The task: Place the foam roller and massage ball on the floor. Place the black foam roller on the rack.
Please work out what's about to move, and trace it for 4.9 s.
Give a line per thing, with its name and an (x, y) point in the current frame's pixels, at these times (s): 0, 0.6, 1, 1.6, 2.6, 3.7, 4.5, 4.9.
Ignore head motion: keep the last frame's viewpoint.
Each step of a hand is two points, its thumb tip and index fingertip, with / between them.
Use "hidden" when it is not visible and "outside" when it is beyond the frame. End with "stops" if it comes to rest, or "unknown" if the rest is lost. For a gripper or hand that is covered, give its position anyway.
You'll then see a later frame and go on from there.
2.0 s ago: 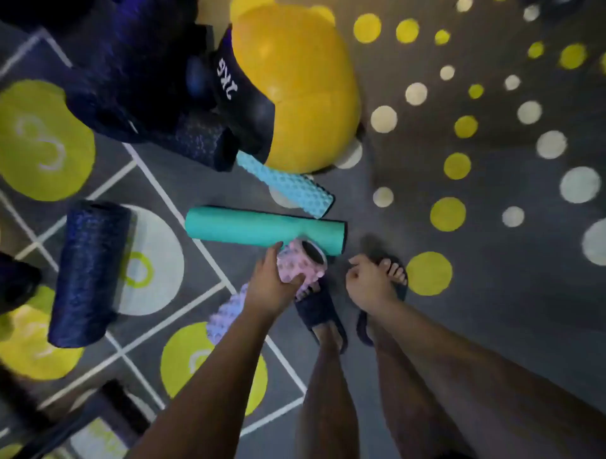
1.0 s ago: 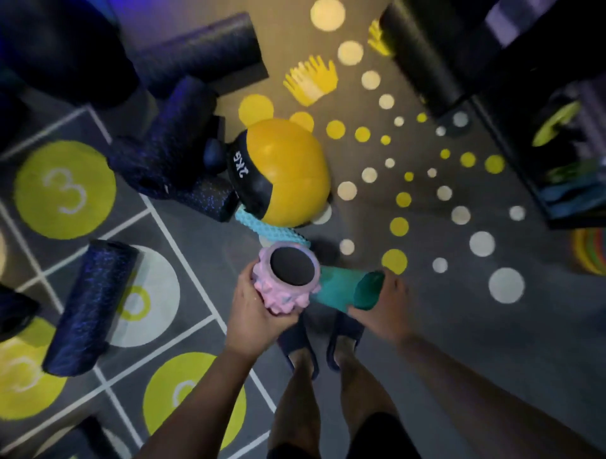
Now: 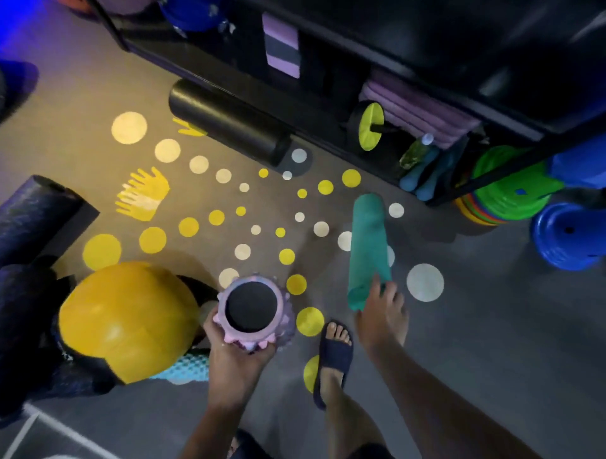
pink and purple knobby foam roller: (254, 312) (322, 271) (337, 250) (258, 219) (258, 219) (258, 219) (296, 206) (287, 199)
smooth teal foam roller: (368, 252) (374, 239) (374, 239) (374, 239) (374, 239) (374, 239) (374, 239) hidden
plain black foam roller: (229, 122) (229, 122) (229, 122) (229, 122) (229, 122) (194, 150) (209, 162) (217, 159)
left hand: (276, 344)/(229, 304) (292, 332)/(291, 270) (245, 372)/(254, 335) (107, 379)/(115, 361) (234, 152)/(240, 159) (205, 177)/(179, 147) (235, 175)/(217, 142) (186, 164)/(177, 147)
right hand: (357, 316)/(381, 283) (337, 250)/(323, 261) (325, 305)/(347, 286) (211, 326)/(221, 309) (260, 153)/(280, 140) (249, 223)/(238, 207) (303, 199)/(293, 194) (218, 194)/(214, 196)

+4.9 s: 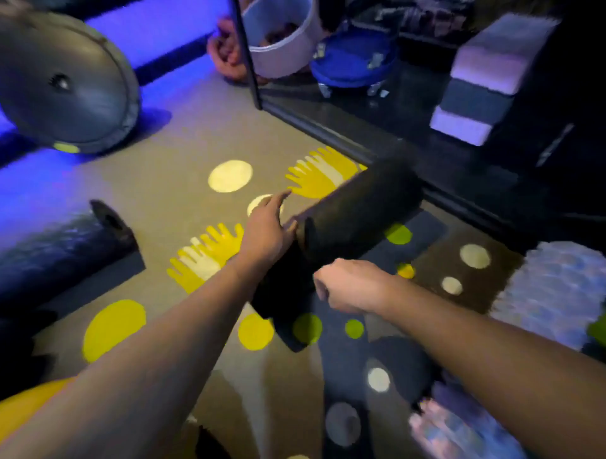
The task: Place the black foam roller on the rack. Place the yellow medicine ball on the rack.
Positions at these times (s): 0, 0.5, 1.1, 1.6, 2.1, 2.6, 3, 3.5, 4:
plain black foam roller: (341, 227) (286, 255) stops
yellow and black 2KG medicine ball: (33, 402) (33, 402) (33, 402) (34, 345) (35, 292) (278, 163) (302, 177) stops
left hand: (294, 221)/(289, 193) (61, 320)/(67, 331) (88, 311)/(80, 331) unknown
right hand: (338, 288)/(325, 291) (154, 310)/(155, 302) (46, 453)/(101, 371) unknown

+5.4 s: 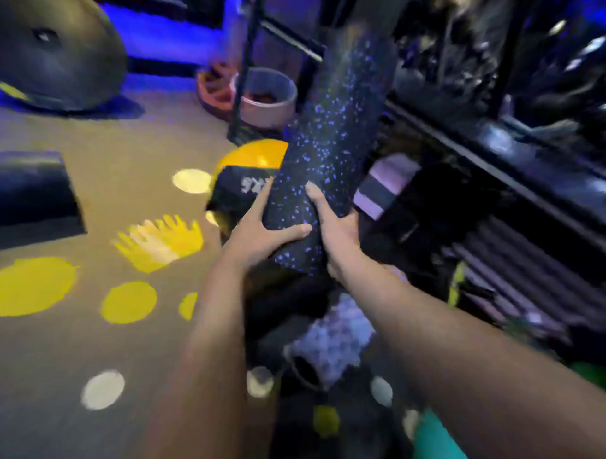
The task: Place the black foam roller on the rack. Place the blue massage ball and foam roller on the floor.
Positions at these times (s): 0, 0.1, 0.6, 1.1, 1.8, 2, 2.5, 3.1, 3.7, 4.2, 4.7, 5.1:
light blue textured foam roller: outside outside outside outside (13, 442) (96, 402) (131, 371) (128, 364) (132, 378) (135, 390) (306, 306) (310, 325)
dark blue massage ball: outside outside outside outside outside outside outside outside (192, 287) (179, 321) stops
black blue-speckled foam roller: (329, 151) (400, 188) (410, 387) hidden hidden hidden hidden hidden hidden (434, 416) stops
left hand: (316, 233)/(287, 179) (378, 263)/(346, 205) (392, 419)/(385, 380) (147, 352)/(150, 323) outside outside outside outside (203, 311)/(199, 262) (111, 300)/(97, 271) (140, 360)/(139, 329) (124, 366)/(137, 345)
right hand: (303, 177)/(328, 193) (380, 212)/(393, 233) (408, 378)/(437, 380) (258, 350)/(255, 316) outside/(70, 427) outside/(128, 377) (100, 407)/(156, 342) (104, 407)/(155, 344) unknown

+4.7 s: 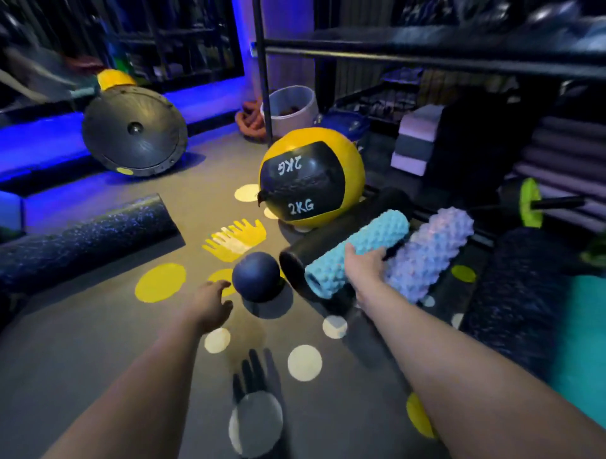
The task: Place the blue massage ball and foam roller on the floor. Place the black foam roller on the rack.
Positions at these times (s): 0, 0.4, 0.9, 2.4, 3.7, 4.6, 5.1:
light blue textured foam roller: (357, 253) (366, 271) stops
black blue-speckled foam roller: outside outside outside (278, 202) hidden (393, 228) (393, 228)
black blue-speckled foam roller: hidden hidden hidden hidden hidden outside (414, 242)
left hand: (230, 299)/(226, 282) (219, 300)/(226, 291) outside (238, 210)/(259, 224) outside (7, 303)/(19, 298) (422, 188)/(415, 177)
right hand: (349, 248)/(383, 252) (300, 283)/(303, 265) (4, 444)/(7, 418) (255, 229)/(287, 223) outside (9, 250)/(106, 251) (463, 153)/(468, 207)

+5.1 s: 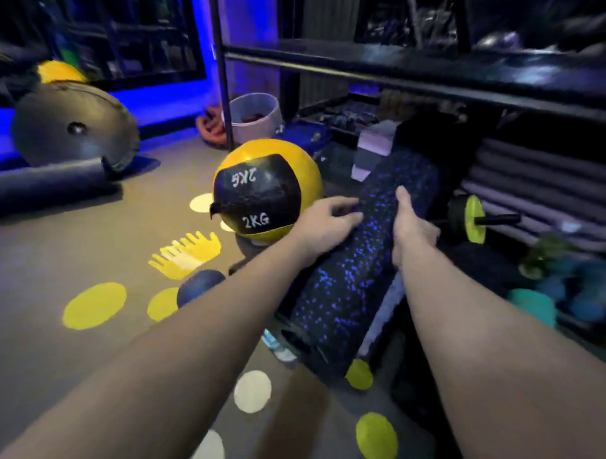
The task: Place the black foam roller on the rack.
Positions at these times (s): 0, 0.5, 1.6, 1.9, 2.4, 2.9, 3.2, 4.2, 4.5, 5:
black blue-speckled foam roller: (365, 260) (397, 328) hidden hidden hidden hidden hidden hidden hidden hidden
left hand: (366, 210)/(360, 198) (327, 266)/(345, 255) unknown
right hand: (405, 176)/(414, 227) (386, 254)/(409, 247) unknown

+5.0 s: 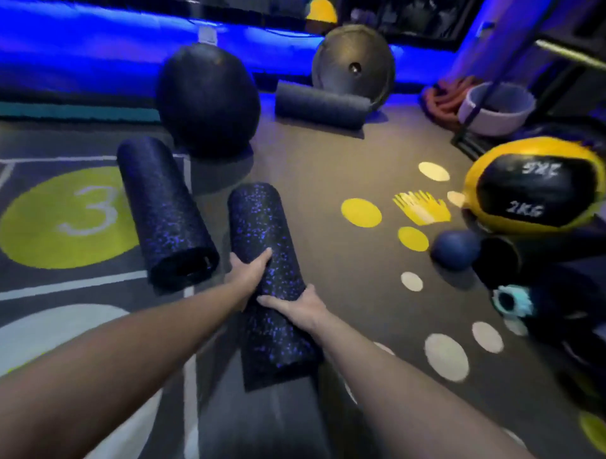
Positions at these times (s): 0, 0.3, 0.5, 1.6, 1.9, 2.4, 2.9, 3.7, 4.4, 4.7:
black blue-speckled foam roller: (166, 212) hidden hidden (211, 196) (207, 215) (313, 225) outside outside hidden hidden
black blue-speckled foam roller: (272, 279) (499, 233) outside hidden hidden hidden outside hidden hidden hidden
left hand: (275, 248)/(240, 255) (468, 233)/(461, 217) outside (196, 213)/(162, 229) (171, 210)/(182, 245) (300, 214)/(285, 238) outside (539, 174)/(531, 178) (117, 99)/(144, 108) (154, 127)/(165, 125)
right hand: (256, 301)/(292, 290) (474, 258)/(496, 248) outside (222, 233)/(250, 225) (237, 230)/(236, 253) (313, 224)/(327, 241) outside (596, 213)/(598, 199) (202, 150)/(206, 140) (226, 130)/(230, 118)

